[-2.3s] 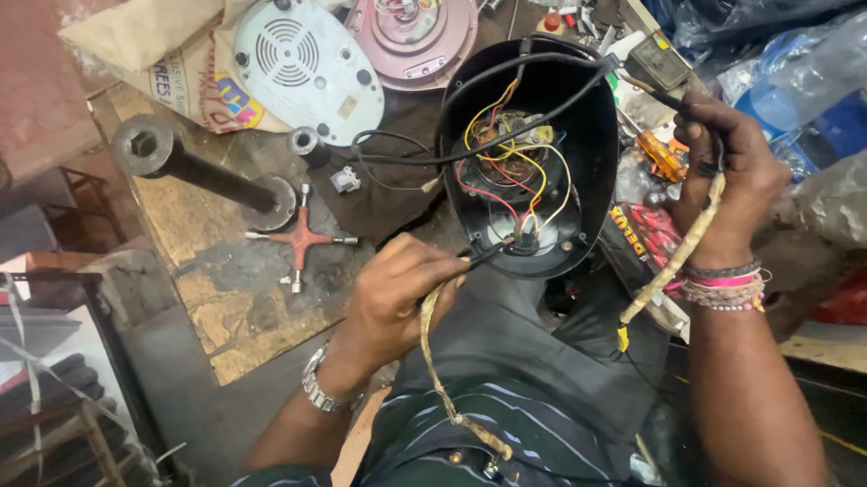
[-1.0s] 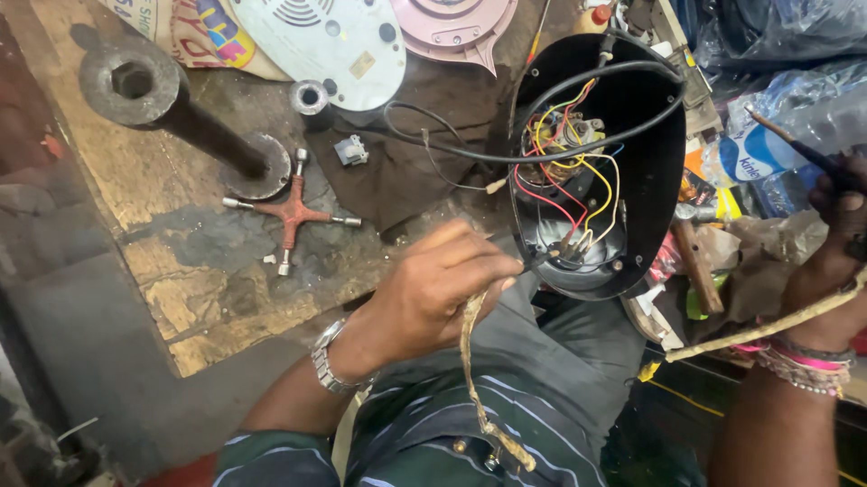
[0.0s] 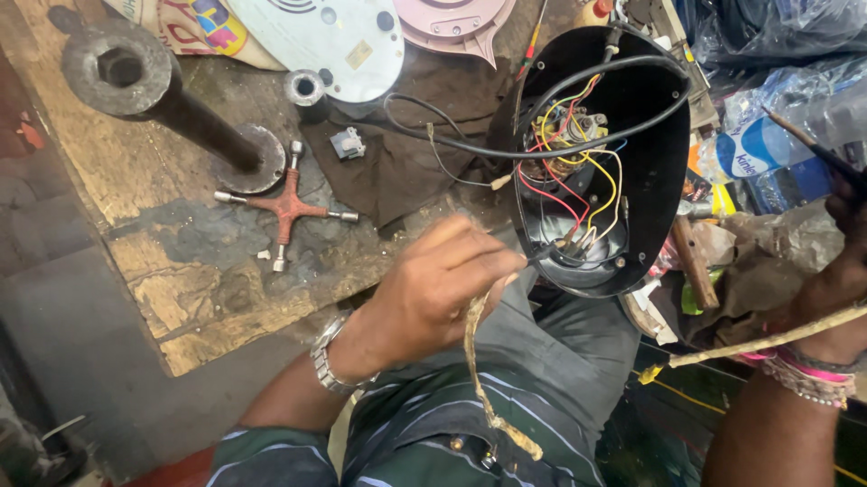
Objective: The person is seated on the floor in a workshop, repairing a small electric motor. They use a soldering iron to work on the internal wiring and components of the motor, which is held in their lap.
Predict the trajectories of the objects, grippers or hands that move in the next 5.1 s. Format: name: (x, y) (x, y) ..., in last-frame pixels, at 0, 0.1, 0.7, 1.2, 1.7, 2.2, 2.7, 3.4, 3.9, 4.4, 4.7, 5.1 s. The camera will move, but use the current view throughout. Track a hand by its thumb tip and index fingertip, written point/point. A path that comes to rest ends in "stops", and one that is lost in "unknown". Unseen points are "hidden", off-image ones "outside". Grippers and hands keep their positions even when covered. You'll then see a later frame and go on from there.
black test probe with taped lead: (512, 269) (513, 269) (516, 269) (518, 272) (534, 293) (546, 282) (533, 271) (525, 273) (531, 271) (533, 271) (535, 272) (507, 305)
black test probe with taped lead and yellow connector: (856, 179) (856, 182) (847, 183) (845, 188) (794, 191) (783, 191) (764, 193) (770, 187) (781, 187) (797, 191) (797, 189) (785, 182)
left hand: (503, 286)/(519, 262) (507, 286)/(520, 262) (507, 288)/(522, 264) (508, 287)/(524, 264) (521, 307)/(534, 291) (527, 291)/(544, 275) (519, 283)/(531, 267) (511, 283)/(526, 268) (513, 284)/(530, 266) (517, 283)/(533, 265) (518, 284)/(533, 267) (497, 310)/(506, 301)
right hand: outside/(845, 191) outside/(841, 191) (863, 221)/(834, 196) (858, 211)/(828, 193) (777, 175)/(779, 166) (769, 175)/(782, 164) (750, 181)/(765, 165) (764, 169)/(773, 160) (771, 172)/(779, 166) (785, 172)/(799, 159) (787, 175)/(797, 162) (783, 175)/(783, 167)

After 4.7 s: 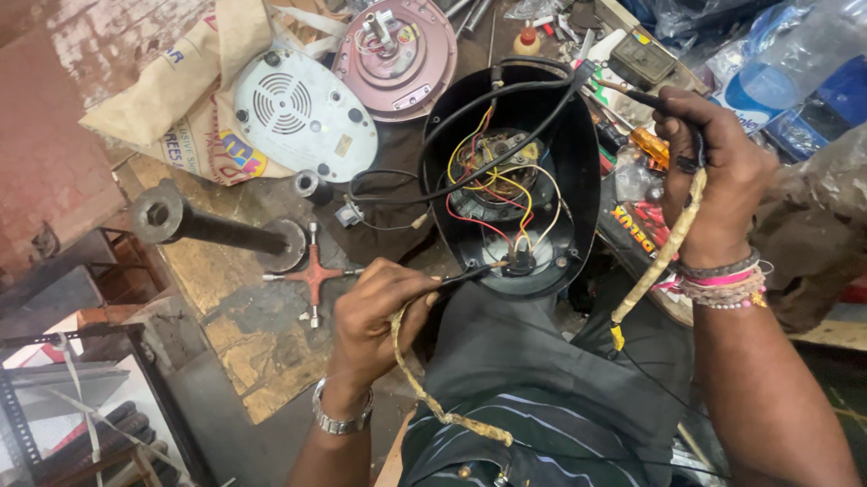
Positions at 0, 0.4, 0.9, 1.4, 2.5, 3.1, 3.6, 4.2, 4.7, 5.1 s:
black test probe with taped lead: (442, 283) (400, 317) (362, 310) (328, 283) (336, 282) (338, 302) (435, 296) (438, 283) (440, 291) (445, 293)
black test probe with taped lead and yellow connector: (692, 127) (688, 123) (697, 119) (708, 121) (680, 132) (697, 129) (716, 133) (718, 135) (728, 136) (697, 125)
left hand: (433, 297)/(434, 280) (398, 323)/(390, 314) (353, 330)/(342, 316) (333, 297)/(320, 289) (338, 297)/(325, 285) (342, 311)/(329, 303) (426, 308)/(427, 294) (433, 294)/(434, 279) (433, 302)/(436, 287) (436, 309)/(439, 293)
right hand: (678, 117)/(674, 103) (684, 117)/(675, 110) (692, 121)/(684, 109) (698, 118)/(696, 102) (660, 118)/(660, 100) (678, 115)/(675, 105) (704, 122)/(696, 117) (709, 124)/(699, 120) (713, 127)/(705, 116) (682, 115)/(679, 102)

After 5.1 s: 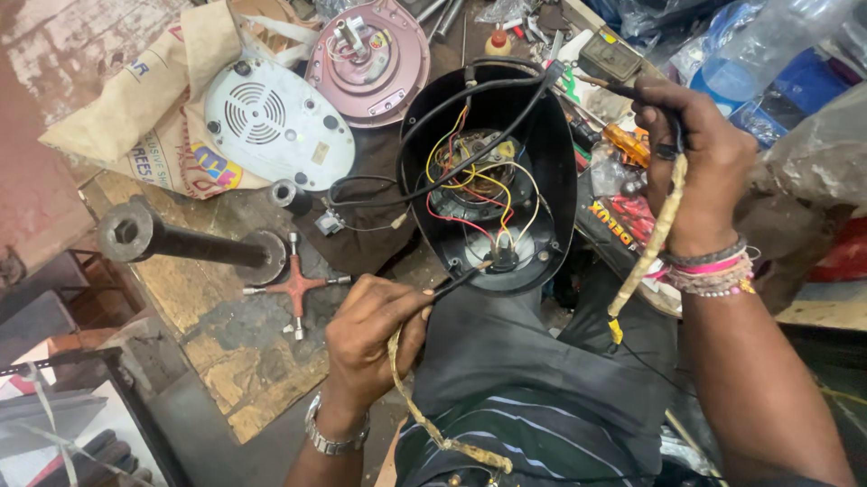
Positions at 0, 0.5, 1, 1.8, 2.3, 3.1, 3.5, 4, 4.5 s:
black test probe with taped lead: (432, 294) (437, 292) (436, 294) (434, 291) (433, 284) (428, 287) (450, 323) (599, 306) (713, 340)
black test probe with taped lead and yellow connector: (671, 116) (651, 116) (650, 118) (655, 118) (657, 118) (672, 119) (738, 171) (736, 334) (743, 357)
left hand: (425, 310)/(427, 294) (426, 306)/(429, 292) (429, 309)/(431, 293) (426, 307)/(426, 290) (425, 299)/(425, 282) (426, 302)/(423, 286) (446, 357)/(445, 335) (575, 390)/(630, 354) (715, 427)/(713, 370)
right hand: (656, 107)/(653, 95) (640, 109)/(634, 101) (643, 110)/(632, 102) (641, 109)/(636, 102) (644, 109)/(638, 101) (654, 105)/(651, 91) (726, 176)/(726, 163) (734, 388)/(744, 363) (745, 405)/(780, 383)

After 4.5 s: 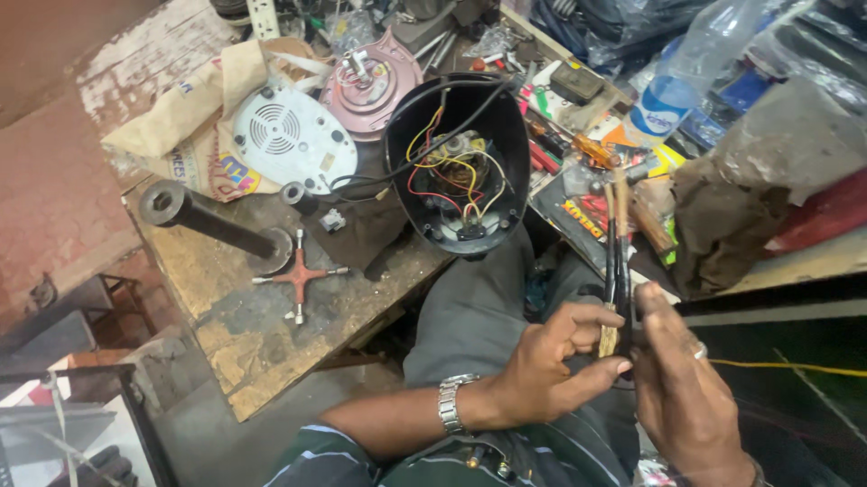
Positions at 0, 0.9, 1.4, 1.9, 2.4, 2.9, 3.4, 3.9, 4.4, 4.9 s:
black test probe with taped lead: (611, 295) (492, 323) (815, 423) hidden hidden hidden hidden hidden hidden hidden
black test probe with taped lead and yellow connector: (627, 300) (503, 329) (828, 442) hidden hidden hidden hidden hidden hidden hidden
black motor housing with wiring: (458, 162) (458, 162) (458, 162) (458, 162) (461, 186) (455, 174) (466, 177) (466, 188) stops
left hand: (618, 369)/(613, 320) (517, 388)/(468, 307) outside/(806, 388) (574, 350)/(579, 321) (441, 273)/(410, 234) (400, 239)/(375, 194) (467, 231)/(467, 182) (467, 249)/(484, 238) (458, 249)/(460, 237) (318, 161)/(317, 155)
right hand: (640, 347)/(647, 311) outside outside outside (612, 325)/(620, 300) (510, 222)/(538, 188) (522, 236)/(535, 213) (521, 237)/(523, 220) stops

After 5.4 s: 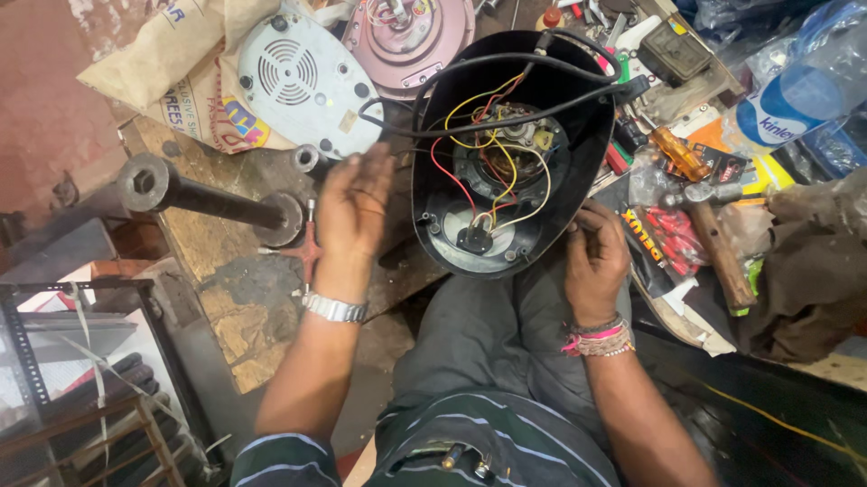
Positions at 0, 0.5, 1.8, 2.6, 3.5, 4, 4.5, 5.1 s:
black motor housing with wiring: (512, 154) (511, 154) (501, 145) (498, 144) (504, 140) (505, 137) (504, 136) (502, 147)
left hand: (353, 165)/(356, 161) (308, 184)/(254, 152) (472, 181)/(484, 183) (464, 162)/(458, 160) (478, 170)/(467, 158) (474, 147)/(466, 145) (470, 146)/(465, 142) (480, 167)/(472, 153)

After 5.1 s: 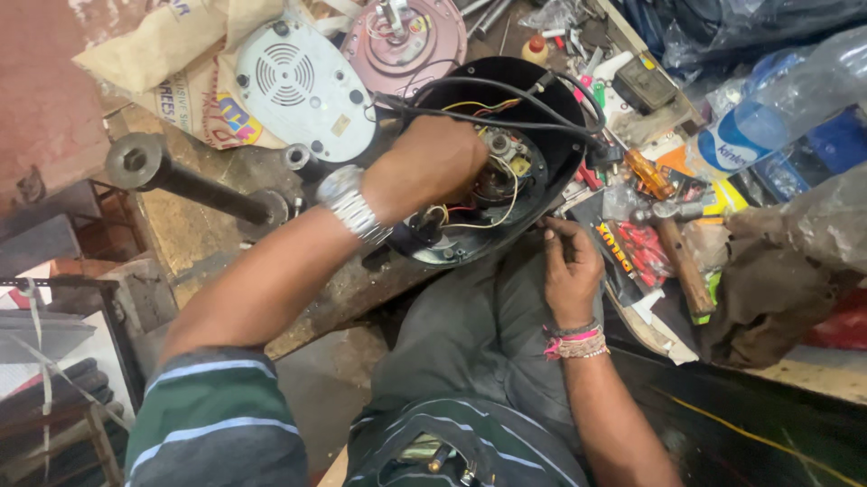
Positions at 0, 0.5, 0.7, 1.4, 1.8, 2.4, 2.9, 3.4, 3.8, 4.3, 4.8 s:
black motor housing with wiring: (488, 160) (487, 164) (502, 162) (512, 175) (503, 203) (502, 212) (529, 166) (546, 140) (536, 177) (577, 218) (575, 221)
black power cord: (481, 120) (486, 122) (486, 128) (475, 93) (298, 68) (346, 133) stops
left hand: (469, 175)/(461, 161) (453, 57)/(443, 69) (431, 92)/(426, 96) (468, 116)/(467, 64) outside (475, 132)/(469, 85) (453, 197)/(450, 173) (475, 168)/(471, 122) (450, 130)/(454, 107) (505, 157)/(517, 132) (513, 165)/(528, 129)
right hand: (550, 231)/(549, 222) (524, 251)/(565, 193) (542, 216)/(575, 147) (579, 192)/(586, 139) (582, 216)/(591, 163) (568, 225)/(579, 189) (596, 159)/(575, 120) (616, 159)/(624, 126) (625, 139)/(621, 113) (557, 177)/(566, 153) (562, 179)/(559, 165)

